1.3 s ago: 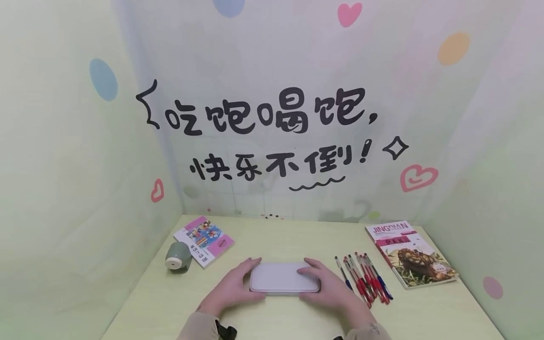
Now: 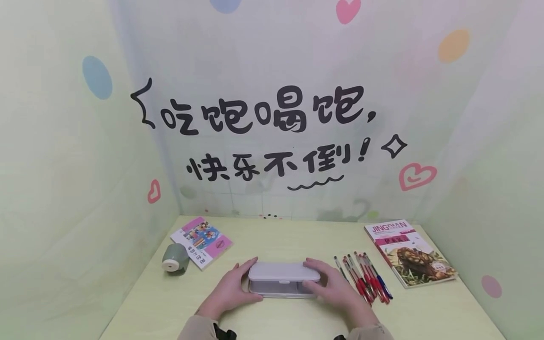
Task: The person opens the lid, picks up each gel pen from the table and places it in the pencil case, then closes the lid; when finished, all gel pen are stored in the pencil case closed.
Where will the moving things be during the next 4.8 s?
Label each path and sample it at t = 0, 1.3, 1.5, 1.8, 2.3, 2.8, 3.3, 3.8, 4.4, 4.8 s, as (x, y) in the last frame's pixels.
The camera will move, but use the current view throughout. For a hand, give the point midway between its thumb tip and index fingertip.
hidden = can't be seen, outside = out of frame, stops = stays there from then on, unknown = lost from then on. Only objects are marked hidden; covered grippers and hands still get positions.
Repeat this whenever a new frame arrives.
lavender pencil case: (283, 280) (283, 269) stops
blue gel pen: (378, 276) (378, 276) (378, 276) (378, 276) (378, 276) (378, 276) (376, 274) (376, 273) (340, 257) (302, 263)
right hand: (305, 274) (310, 249) (310, 250) (321, 252) (368, 265) (386, 280) (387, 285) (386, 283) (348, 265) (311, 268)

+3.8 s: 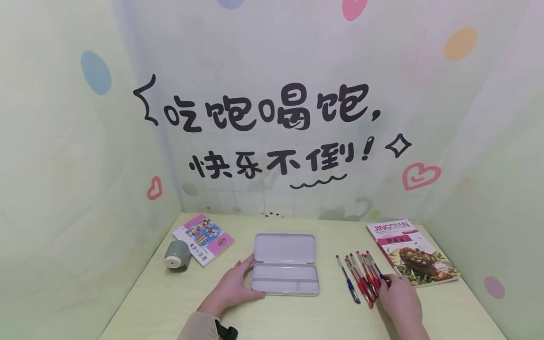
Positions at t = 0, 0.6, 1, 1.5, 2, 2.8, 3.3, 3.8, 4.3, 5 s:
blue gel pen: (378, 273) (343, 256) (304, 262) (284, 270) (281, 278) stops
right hand: (388, 283) (350, 265) (313, 268) (293, 275) (292, 280) (300, 270) (334, 264) (368, 269) (379, 277) (383, 283)

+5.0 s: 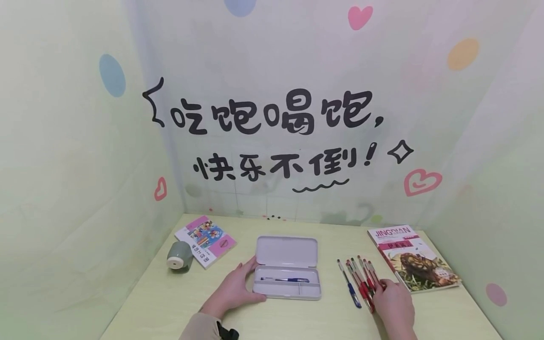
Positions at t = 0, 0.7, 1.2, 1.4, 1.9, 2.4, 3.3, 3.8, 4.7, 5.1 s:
red gel pen: (376, 277) (375, 276) (353, 265) (339, 265) (307, 268) (286, 271) (282, 279) (282, 278) (284, 272) (284, 272)
right hand: (384, 287) (382, 284) (358, 270) (344, 269) (311, 272) (293, 275) (286, 281) (289, 280) (313, 275) (348, 275)

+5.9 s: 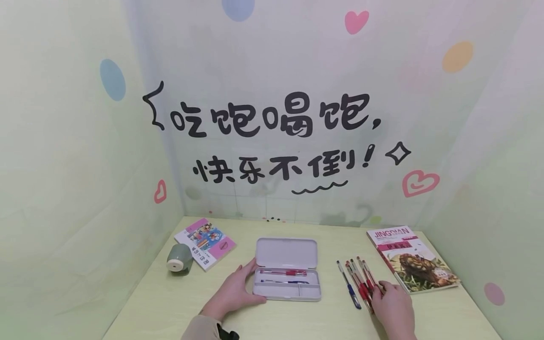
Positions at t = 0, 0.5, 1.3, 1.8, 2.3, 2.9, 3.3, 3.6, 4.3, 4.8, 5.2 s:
red gel pen: (371, 280) (372, 279) (371, 276) (329, 268) (295, 272) (284, 278) stops
right hand: (383, 289) (384, 295) (383, 289) (337, 275) (304, 278) (294, 284) (293, 283) (293, 283) (294, 282) (305, 280) (334, 278)

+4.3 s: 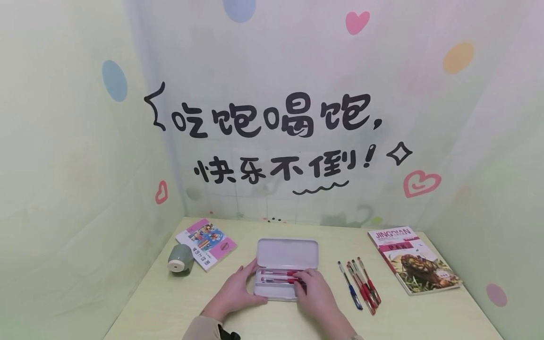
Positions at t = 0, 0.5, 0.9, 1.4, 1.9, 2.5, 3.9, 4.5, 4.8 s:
red gel pen: (370, 282) (370, 282) (370, 282) (370, 282) (368, 280) (369, 281) (346, 267) (305, 270) (296, 272)
right hand: (295, 283) (306, 281) (335, 278) (371, 285) (376, 291) (379, 293) (355, 278) (316, 277) (309, 278)

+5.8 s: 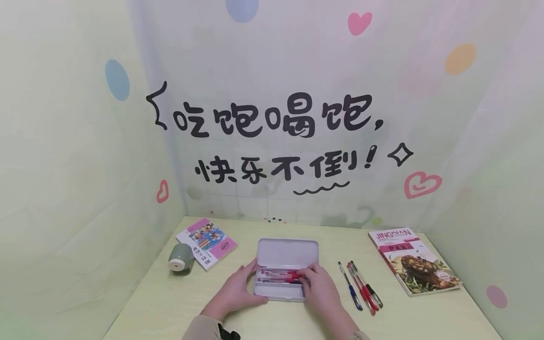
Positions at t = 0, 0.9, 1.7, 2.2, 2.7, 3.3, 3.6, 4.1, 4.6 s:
black gel pen: (366, 283) (366, 283) (366, 283) (366, 283) (366, 283) (365, 281) (365, 282) (365, 281) (359, 275)
right hand: (301, 279) (302, 277) (327, 270) (356, 276) (372, 284) (372, 291) (370, 291) (371, 291) (363, 280)

